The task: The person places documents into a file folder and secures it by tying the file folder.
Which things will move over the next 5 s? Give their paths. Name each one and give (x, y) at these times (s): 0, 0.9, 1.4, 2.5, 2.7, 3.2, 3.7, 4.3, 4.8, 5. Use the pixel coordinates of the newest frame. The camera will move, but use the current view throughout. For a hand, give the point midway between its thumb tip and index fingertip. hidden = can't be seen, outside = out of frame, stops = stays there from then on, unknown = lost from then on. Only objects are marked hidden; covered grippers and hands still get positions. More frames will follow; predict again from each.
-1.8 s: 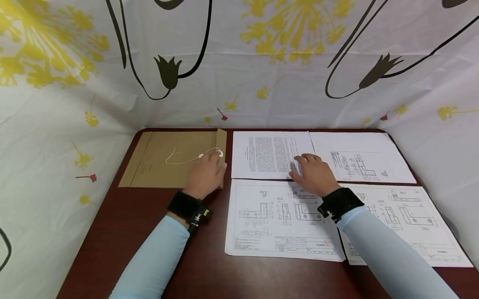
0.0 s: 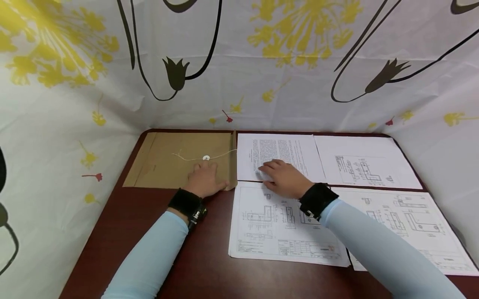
left hand: (224, 174) (225, 175) (235, 174) (219, 174) (219, 174) (221, 173) (228, 179) stops
right hand: (264, 176) (241, 178) (242, 180) (232, 181) (232, 181) (233, 181) (235, 182) (235, 184) (253, 182) (264, 186)

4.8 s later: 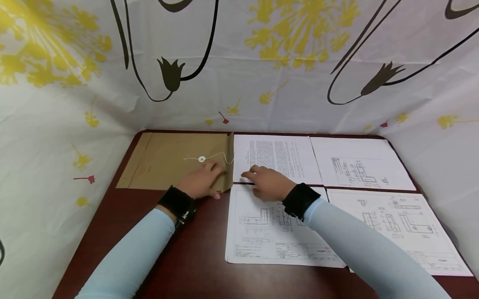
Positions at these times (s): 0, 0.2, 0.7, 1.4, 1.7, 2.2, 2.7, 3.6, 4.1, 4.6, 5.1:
stack of technical drawings with red logo: (283, 223) (283, 223) (283, 223) (285, 224) (284, 224) (275, 206) (280, 176) (286, 155) (284, 153) (272, 159) (273, 181)
left hand: (226, 184) (226, 184) (225, 184) (224, 184) (224, 184) (224, 184) (231, 179) (256, 184) (237, 167) (226, 163) (228, 166)
right hand: (250, 184) (261, 188) (280, 194) (285, 196) (283, 197) (290, 178) (305, 164) (306, 157) (301, 164) (316, 162) (320, 164)

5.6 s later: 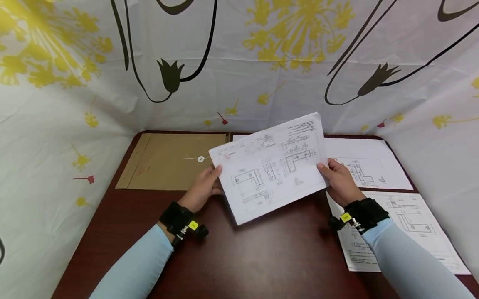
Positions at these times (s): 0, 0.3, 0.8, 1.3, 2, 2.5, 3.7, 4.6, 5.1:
stack of technical drawings with red logo: (272, 167) (270, 161) (268, 162) (266, 163) (270, 165) (269, 164) (267, 154) (260, 157) (252, 158)
left hand: (226, 167) (233, 176) (227, 171) (223, 170) (228, 185) (227, 187) stops
right hand: (319, 161) (318, 161) (309, 171) (308, 171) (311, 169) (312, 167) (307, 157) (298, 161) (287, 165)

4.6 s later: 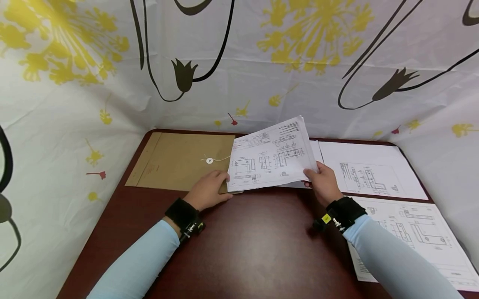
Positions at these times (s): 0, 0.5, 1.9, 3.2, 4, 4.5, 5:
stack of technical drawings with red logo: (269, 159) (262, 160) (241, 161) (241, 162) stops
right hand: (308, 165) (297, 169) (268, 172) (263, 180) (255, 176) (251, 176) (244, 179)

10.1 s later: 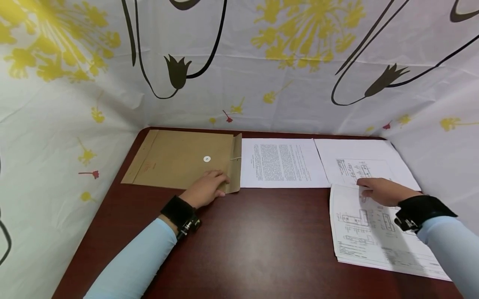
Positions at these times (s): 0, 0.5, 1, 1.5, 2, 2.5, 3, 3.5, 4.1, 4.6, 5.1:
stack of technical drawings: (390, 230) (374, 222) (352, 209) (332, 195) (311, 186) (299, 173) (289, 171) (289, 193) (291, 191) (296, 159) (287, 159)
left hand: (230, 189) (230, 189) (237, 186) (260, 200) (279, 204) (273, 191) (255, 174) (256, 184) (250, 177) (245, 175) (244, 175)
right hand: (362, 193) (357, 182) (348, 173) (334, 161) (328, 154) (324, 153) (325, 162) (327, 163) (327, 168) (339, 157) (328, 162)

